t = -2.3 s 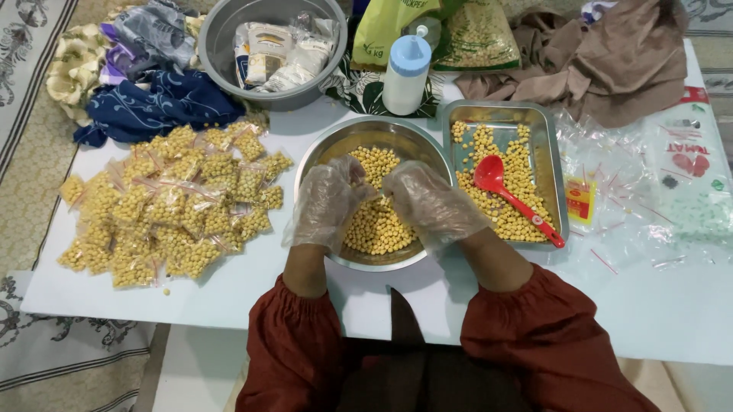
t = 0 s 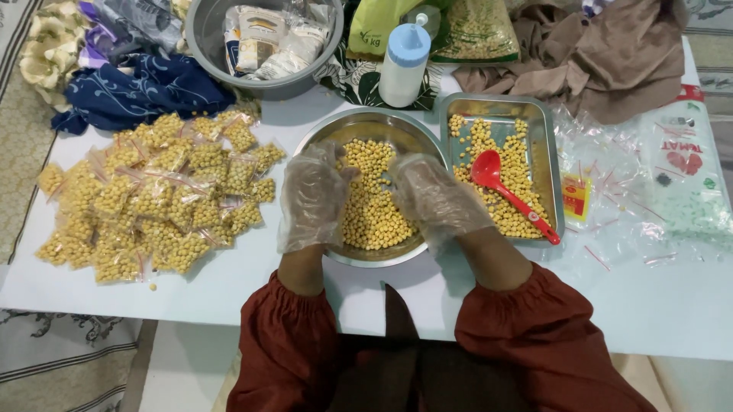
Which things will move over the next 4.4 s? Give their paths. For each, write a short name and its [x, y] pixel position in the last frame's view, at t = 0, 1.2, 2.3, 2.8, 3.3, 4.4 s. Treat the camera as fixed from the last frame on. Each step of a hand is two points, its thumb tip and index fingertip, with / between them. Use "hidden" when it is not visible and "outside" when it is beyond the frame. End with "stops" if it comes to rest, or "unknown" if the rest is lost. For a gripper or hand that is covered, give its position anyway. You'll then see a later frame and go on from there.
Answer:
small clear zip bag of chickpeas: [344, 179] [372, 188] [369, 192] [346, 180] [360, 188] [376, 174]
left hand: [325, 175]/[333, 154] [386, 193]/[376, 175] [379, 197]/[388, 180] [370, 173]/[354, 160] [354, 201]/[362, 176] [385, 186]/[389, 167]
right hand: [450, 197]/[401, 168] [381, 197]/[370, 189] [385, 212]/[373, 184] [355, 198]/[345, 179] [404, 175]/[380, 160] [388, 165]/[378, 169]

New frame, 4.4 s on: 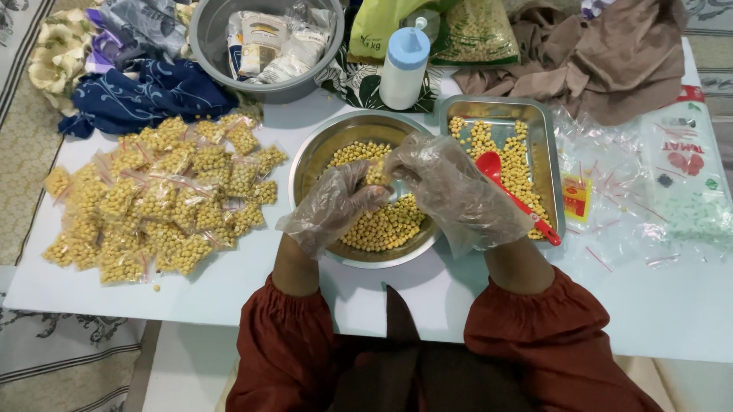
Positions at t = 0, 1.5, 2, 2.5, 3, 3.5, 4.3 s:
left hand: [385, 187]/[389, 168] [374, 183]/[385, 181] [375, 178]/[384, 180] [374, 176]/[377, 175] [373, 172]/[387, 174] [371, 173]/[381, 177] [382, 183]/[381, 179]
right hand: [388, 166]/[379, 169] [374, 181]/[377, 172] [383, 183]/[374, 173] [401, 174]/[379, 156] [380, 175]/[369, 158] [391, 164]/[379, 163] [385, 169]/[374, 168]

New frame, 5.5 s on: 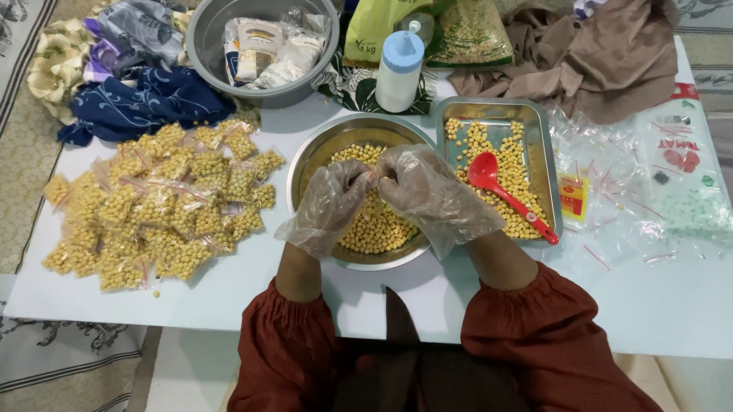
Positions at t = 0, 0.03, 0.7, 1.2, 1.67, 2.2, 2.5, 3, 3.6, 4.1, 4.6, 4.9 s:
small clear zip bag of chickpeas: [372, 185] [372, 186] [376, 177] [378, 173] [380, 170] [384, 170] [382, 166] [383, 164] [386, 165] [308, 177] [140, 197] [109, 194]
left hand: [371, 172]/[376, 179] [371, 172]/[376, 178] [377, 166]/[379, 176] [382, 187]/[382, 180] [381, 186]/[378, 174] [378, 184]/[379, 176] [376, 181]/[376, 173] [375, 179]/[376, 173] [363, 169]/[365, 154] [259, 184]/[258, 168] [80, 212]/[70, 204] [56, 209]/[59, 203]
right hand: [378, 183]/[382, 182] [379, 183]/[383, 183] [391, 158]/[390, 165] [383, 160]/[378, 161] [391, 149]/[379, 149] [399, 140]/[387, 144] [412, 135]/[393, 127] [384, 145]/[383, 140] [383, 155]/[384, 151] [288, 163]/[289, 162] [111, 187]/[113, 183] [71, 184]/[74, 184]

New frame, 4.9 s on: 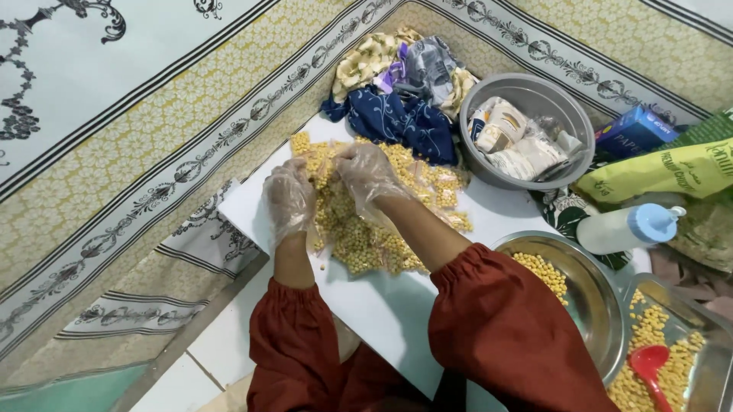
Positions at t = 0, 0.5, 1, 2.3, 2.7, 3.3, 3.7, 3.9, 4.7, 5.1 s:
small clear zip bag: hidden hidden hidden outside outside [698, 404] [648, 326] [667, 322] [683, 318] [676, 321]
left hand: [301, 169]/[303, 165] [337, 206]/[338, 190] [589, 370]/[585, 357] outside outside [692, 392]/[688, 365] [631, 311]/[635, 306] [658, 306]/[666, 312] [659, 285]/[662, 292] [665, 298]/[664, 304]
right hand: [335, 167]/[332, 164] [476, 240]/[464, 228] [592, 370]/[587, 356] outside outside outside [683, 342]/[675, 320] [699, 328]/[690, 314] [725, 328]/[723, 318] [710, 338]/[711, 326]

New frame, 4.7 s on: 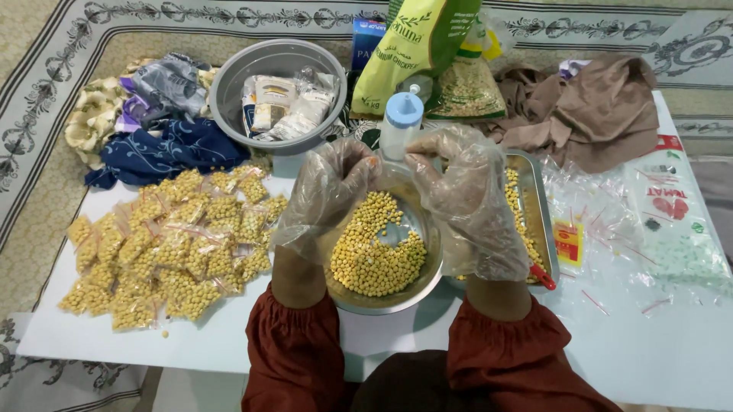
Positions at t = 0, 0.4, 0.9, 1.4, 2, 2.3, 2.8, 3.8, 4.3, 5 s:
small clear zip bag: [392, 172] [377, 179] [382, 178] [393, 182] [393, 231] [388, 229] [387, 232] [384, 235] [340, 221] [364, 234]
left hand: [374, 156]/[381, 159] [376, 164]/[382, 169] [376, 164]/[382, 168] [387, 181]/[392, 186] [388, 228]/[386, 235] [386, 229]/[383, 223] [394, 246]/[385, 224] [395, 235]/[382, 233] [352, 204]/[335, 214] [380, 235]/[363, 240]
right hand: [402, 161]/[397, 154] [375, 179]/[382, 167] [397, 174]/[391, 162] [404, 185]/[392, 179] [404, 234]/[403, 229] [404, 235]/[397, 227] [385, 242]/[390, 235] [410, 243]/[385, 233] [386, 254]/[370, 238] [382, 219]/[374, 215]

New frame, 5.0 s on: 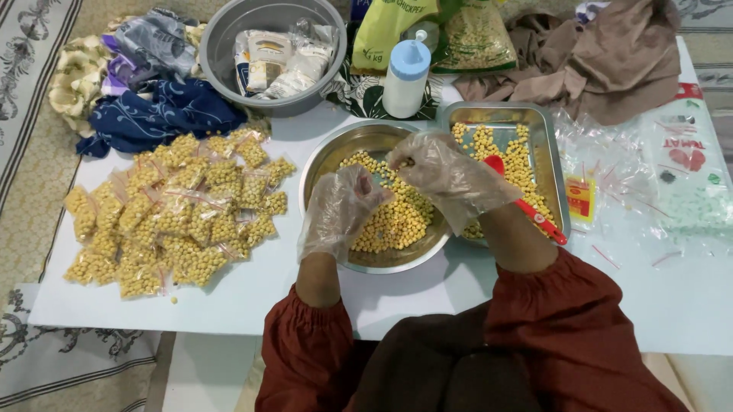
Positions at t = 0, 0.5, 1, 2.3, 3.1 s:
left hand: [389, 192]/[371, 197] [379, 190]/[361, 193] [393, 204]/[377, 203] [366, 194]/[361, 192] [394, 184]/[374, 184]
right hand: [390, 176]/[381, 172] [397, 171]/[391, 155] [373, 171]/[372, 171] [380, 198]/[371, 193] [408, 166]/[394, 181]

